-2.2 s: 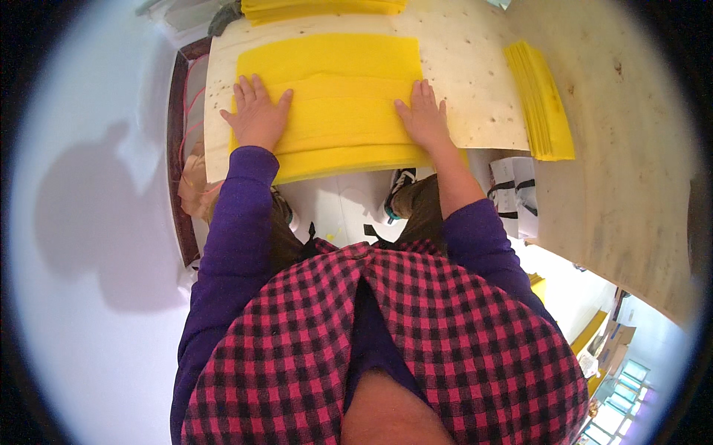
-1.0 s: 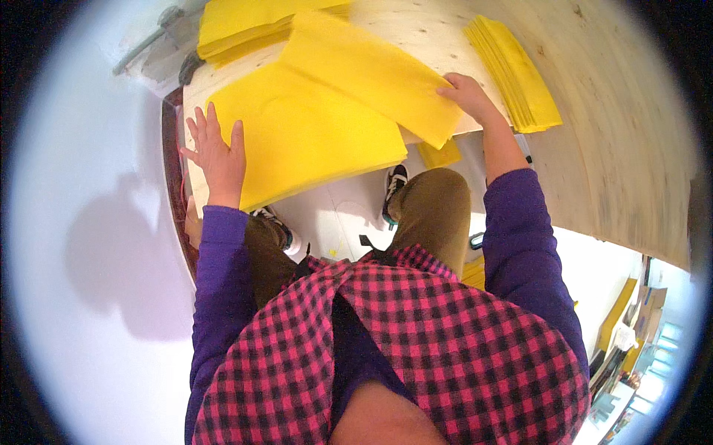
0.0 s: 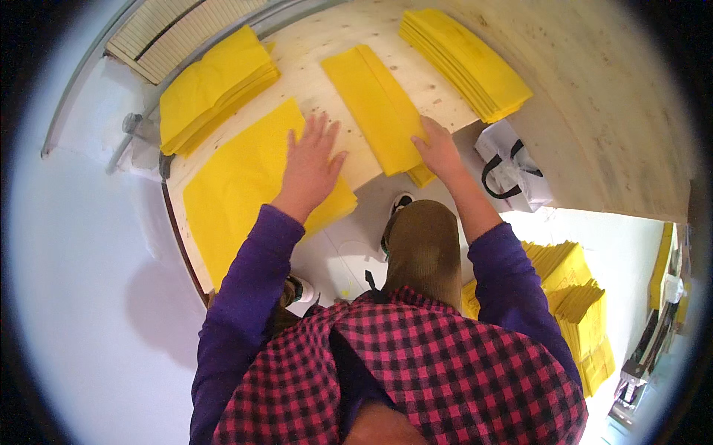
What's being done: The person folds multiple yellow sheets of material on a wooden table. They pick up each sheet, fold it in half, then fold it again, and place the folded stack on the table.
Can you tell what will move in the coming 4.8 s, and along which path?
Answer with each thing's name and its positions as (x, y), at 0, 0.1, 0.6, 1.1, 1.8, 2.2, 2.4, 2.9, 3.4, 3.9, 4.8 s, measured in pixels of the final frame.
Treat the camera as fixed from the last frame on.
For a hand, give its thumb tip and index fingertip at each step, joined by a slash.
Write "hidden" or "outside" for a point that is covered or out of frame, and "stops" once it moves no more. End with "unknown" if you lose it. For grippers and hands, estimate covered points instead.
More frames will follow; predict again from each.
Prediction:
left hand: (340, 154)/(336, 123) (362, 157)/(361, 129) (408, 125)/(406, 104) (401, 119)/(394, 95) (404, 111)/(393, 90) (404, 113)/(392, 89) (406, 114)/(395, 90) (412, 118)/(401, 92) (429, 167)/(433, 137) (427, 171)/(436, 143) (418, 138)/(429, 125)
right hand: (414, 138)/(423, 116) (414, 140)/(425, 120) (417, 151)/(420, 125) (408, 163)/(413, 134) (406, 170)/(410, 138) (415, 135)/(411, 108) (387, 91)/(379, 77) (356, 64)/(353, 46) (357, 63)/(356, 45) (357, 61)/(357, 41) (449, 141)/(449, 148)

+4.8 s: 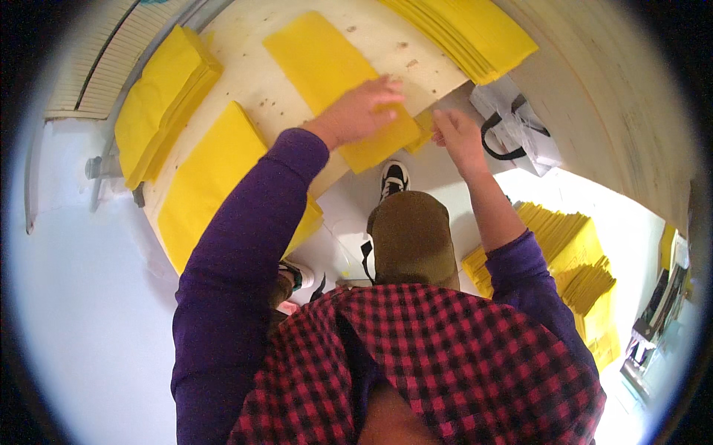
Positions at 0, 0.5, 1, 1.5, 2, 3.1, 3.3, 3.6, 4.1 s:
folded yellow sheet: (341, 88) (354, 91) (389, 98) (395, 101) (457, 11) (450, 0) stops
left hand: (391, 116)/(404, 96) (319, 69)/(313, 60) (313, 58)/(284, 51) (309, 61)/(299, 64) outside outside outside outside outside
right hand: (433, 112)/(434, 118) (421, 121)/(415, 128) (466, 137)/(457, 130) (474, 135)/(469, 125) (541, 78)/(537, 68) (547, 69)/(560, 67) (543, 75)/(552, 70) (534, 58)/(540, 56) (535, 50)/(542, 54)

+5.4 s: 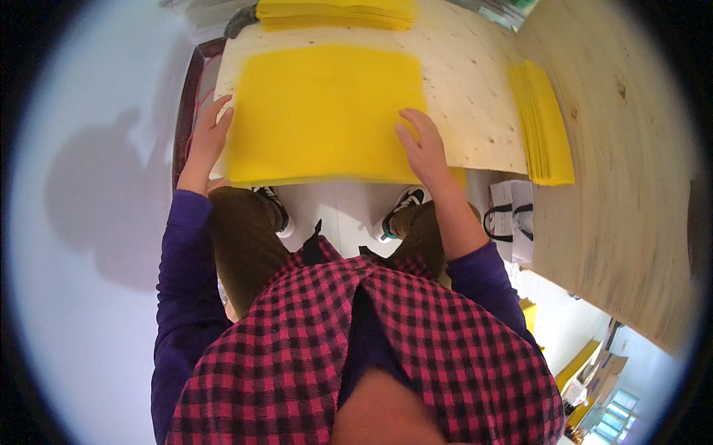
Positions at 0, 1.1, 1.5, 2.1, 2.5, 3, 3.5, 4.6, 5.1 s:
left hand: (230, 108)/(229, 97) (245, 87)/(247, 78) (273, 93)/(272, 88) (278, 71)/(278, 65) (284, 78)/(286, 68) (277, 84)/(277, 77) (280, 76)/(280, 70) (262, 104)/(263, 97) (261, 115)/(262, 110)
right hand: (401, 129)/(407, 114) (436, 122)/(438, 116) (395, 96)/(399, 89) (398, 69)/(406, 64) (400, 68)/(407, 61) (393, 80)/(400, 74) (394, 73)/(400, 72) (400, 98)/(404, 90) (397, 102)/(403, 90)

